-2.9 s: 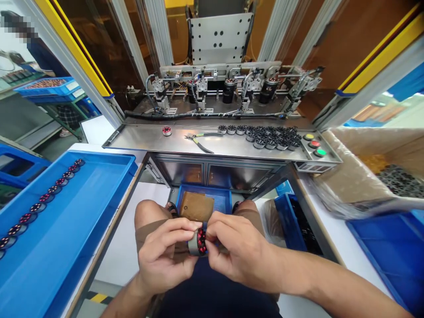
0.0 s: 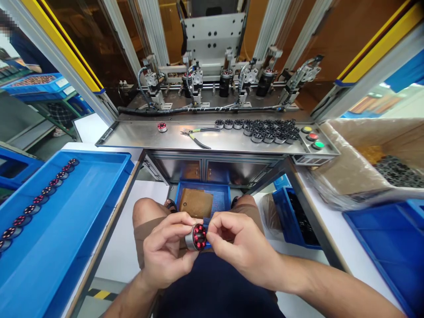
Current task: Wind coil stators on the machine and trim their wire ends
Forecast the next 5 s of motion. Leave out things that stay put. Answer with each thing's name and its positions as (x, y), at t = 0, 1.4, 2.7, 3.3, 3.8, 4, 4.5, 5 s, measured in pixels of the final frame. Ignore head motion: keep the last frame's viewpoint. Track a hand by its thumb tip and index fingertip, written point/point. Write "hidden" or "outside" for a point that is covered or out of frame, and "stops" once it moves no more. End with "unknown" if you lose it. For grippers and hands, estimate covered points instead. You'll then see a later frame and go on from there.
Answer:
red-wound coil stator: (197, 238) (197, 234) (193, 222) (193, 225) (194, 229) (194, 227) (184, 222) (188, 221)
left hand: (198, 245)/(193, 231) (198, 247)/(192, 228) (197, 235)/(190, 212) (195, 236)/(188, 221) (190, 239)/(188, 227) (192, 238)/(189, 224) (190, 234)/(180, 215) (194, 238)/(181, 214)
right hand: (208, 238)/(215, 247) (202, 240)/(212, 247) (200, 228)/(209, 239) (209, 224)/(206, 224) (200, 219)/(202, 230) (200, 220)/(200, 229) (206, 234)/(195, 229) (207, 231)/(200, 228)

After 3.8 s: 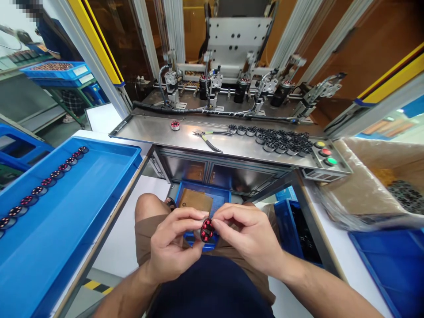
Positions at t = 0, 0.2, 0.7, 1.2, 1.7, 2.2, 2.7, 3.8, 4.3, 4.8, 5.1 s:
red-wound coil stator: (206, 230) (206, 228) (198, 221) (202, 221) (212, 220) (217, 218) (219, 219) (219, 222) (217, 222) (214, 214) (215, 214)
left hand: (200, 240)/(202, 227) (201, 239)/(203, 224) (203, 234)/(195, 214) (208, 239)/(196, 213) (205, 221)/(220, 216) (211, 222)/(218, 210) (208, 242)/(200, 233) (220, 235)/(213, 215) (215, 232)/(218, 216) (209, 222)/(215, 218) (208, 220)/(213, 217)
right hand: (213, 220)/(214, 232) (213, 221)/(213, 231) (219, 236)/(210, 230) (221, 234)/(214, 230) (229, 223)/(222, 225) (233, 221)/(230, 229) (232, 214)/(229, 222) (235, 216)/(231, 224) (233, 227)/(227, 221) (238, 234)/(239, 212) (229, 233)/(225, 217)

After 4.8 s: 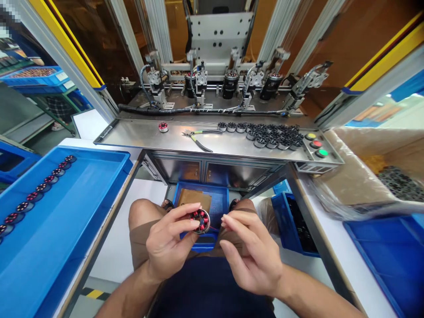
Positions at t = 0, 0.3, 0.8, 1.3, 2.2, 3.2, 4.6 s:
red-wound coil stator: (201, 221) (202, 220) (205, 226) (204, 221) (197, 219) (187, 213) (181, 207)
left hand: (197, 228)/(200, 226) (196, 226)/(199, 225) (198, 234)/(210, 236) (210, 241)/(194, 205) (200, 239)/(190, 208) (194, 227)/(186, 209) (185, 220)/(171, 194)
right hand: (226, 241)/(223, 219) (218, 240)/(210, 224) (220, 221)/(200, 217) (214, 217)/(201, 217) (212, 225)/(198, 225) (223, 223)/(215, 224) (211, 229)/(208, 233)

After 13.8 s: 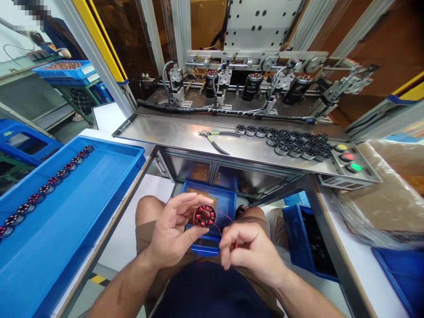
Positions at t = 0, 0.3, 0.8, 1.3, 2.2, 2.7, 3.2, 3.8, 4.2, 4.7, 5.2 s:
red-wound coil stator: (205, 216) (212, 225) (211, 222) (207, 221) (210, 232) (205, 225) (206, 227) (205, 230) (205, 229) (216, 241) (216, 234)
left hand: (206, 228)/(196, 198) (217, 244)/(207, 205) (215, 238)/(206, 205) (220, 250)/(214, 209) (215, 240)/(214, 219) (211, 236)/(208, 212) (211, 238)/(210, 213) (212, 246)/(213, 218) (213, 241)/(212, 214) (225, 263)/(227, 228) (231, 254)/(221, 221)
right hand: (229, 254)/(224, 250) (224, 227)/(230, 240) (227, 242)/(235, 232) (230, 230)/(233, 238) (223, 223)/(224, 229) (220, 232)/(220, 223) (224, 226)/(225, 234) (223, 235)/(220, 237) (224, 247)/(221, 247) (228, 271)/(223, 250) (238, 243)/(235, 242)

